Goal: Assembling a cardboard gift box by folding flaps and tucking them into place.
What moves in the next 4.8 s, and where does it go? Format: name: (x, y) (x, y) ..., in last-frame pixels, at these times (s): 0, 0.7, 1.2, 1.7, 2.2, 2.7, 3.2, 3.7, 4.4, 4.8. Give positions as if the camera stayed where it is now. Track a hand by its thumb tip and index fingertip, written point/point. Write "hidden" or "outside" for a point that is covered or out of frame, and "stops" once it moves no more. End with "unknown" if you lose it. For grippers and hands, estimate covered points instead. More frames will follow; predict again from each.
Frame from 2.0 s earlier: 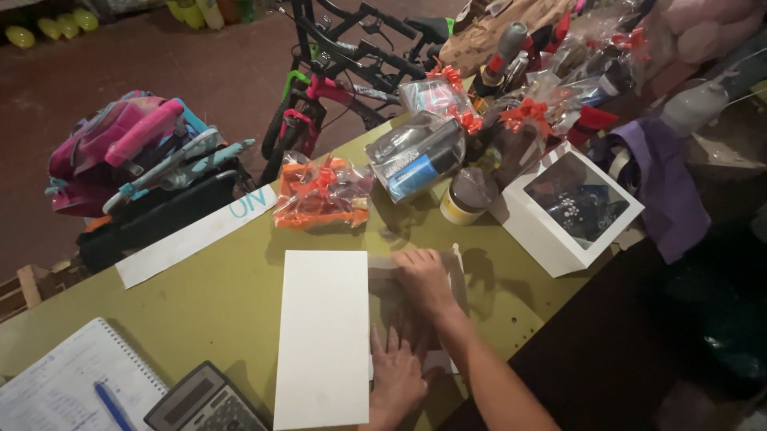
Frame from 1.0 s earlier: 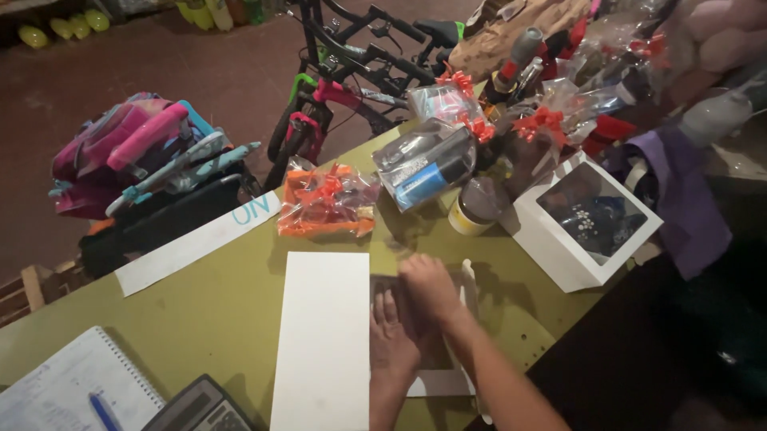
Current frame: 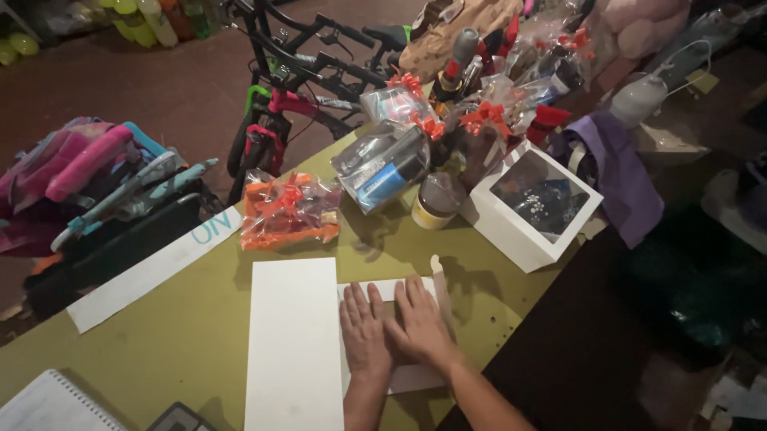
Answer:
left hand: (381, 314)/(371, 284) (423, 325)/(415, 286) (459, 334)/(443, 291) (461, 313)/(430, 275) (458, 337)/(428, 279) (464, 348)/(429, 280) (461, 343)/(431, 280) (463, 341)/(432, 281) (464, 371)/(436, 315) (436, 408)/(448, 366)
right hand: (385, 315)/(397, 279) (461, 302)/(440, 270) (452, 284)/(438, 248) (441, 267)/(430, 249) (447, 291)/(432, 271) (436, 297)/(430, 271) (434, 301)/(431, 272) (431, 300)/(431, 272) (479, 377)/(479, 331) (466, 400)/(460, 387)

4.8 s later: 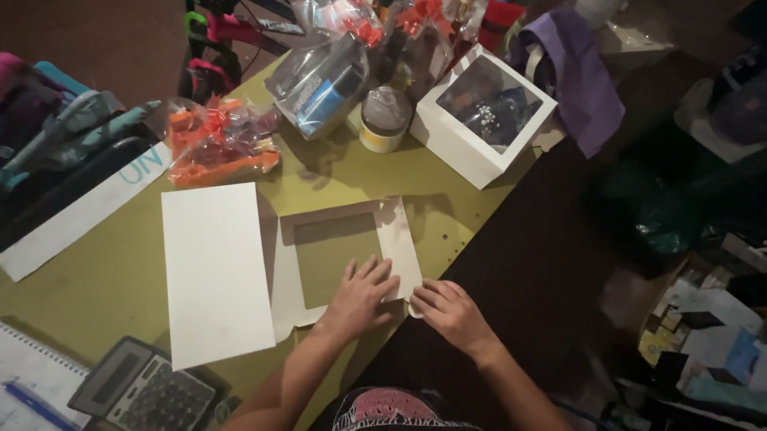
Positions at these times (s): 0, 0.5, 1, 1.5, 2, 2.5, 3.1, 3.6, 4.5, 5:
white cardboard gift box with window lid: (283, 272) (281, 271) (281, 272) (288, 271) (301, 259) (356, 237) (383, 241) (386, 239) (378, 268) (383, 278)
left hand: (390, 321)/(401, 282) (396, 308)/(388, 302) (389, 304)/(388, 300) (386, 301)/(388, 300) (421, 271)/(414, 273) (444, 335)/(438, 274) (322, 229)/(326, 198) (332, 217)/(331, 229) (333, 271)/(355, 243) (346, 279)/(365, 262)
right hand: (414, 309)/(407, 298) (410, 288)/(416, 275) (409, 307)/(403, 284) (418, 315)/(417, 286) (395, 326)/(426, 272) (415, 294)/(424, 289) (432, 262)/(433, 237) (434, 232)/(442, 221) (419, 246)/(434, 227) (427, 262)/(437, 251)

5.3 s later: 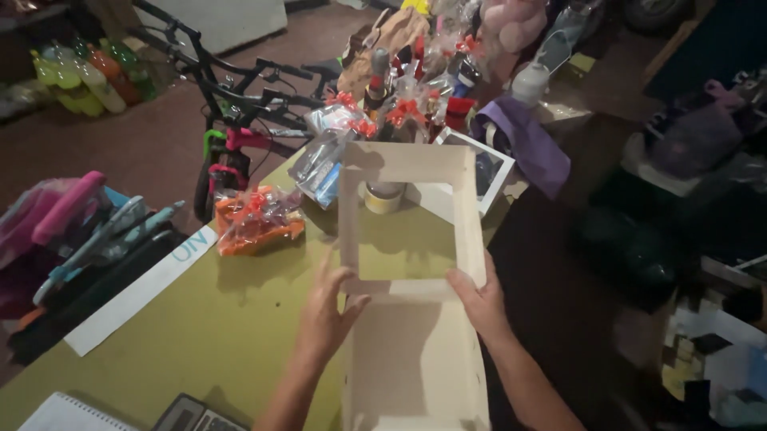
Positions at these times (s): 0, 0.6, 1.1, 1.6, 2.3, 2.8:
white cardboard gift box with window lid: (410, 295) (396, 296) (398, 305) (401, 323) (401, 322) (395, 302)
left hand: (367, 299)/(352, 276) (356, 308)/(359, 291) (354, 317)/(357, 298) (350, 310)/(348, 316) (355, 310)/(347, 307) (341, 271)/(337, 266)
right hand: (452, 273)/(467, 250) (425, 293)/(433, 271) (412, 288)/(406, 288) (418, 288)/(409, 294) (430, 289)/(418, 292) (450, 327)/(467, 297)

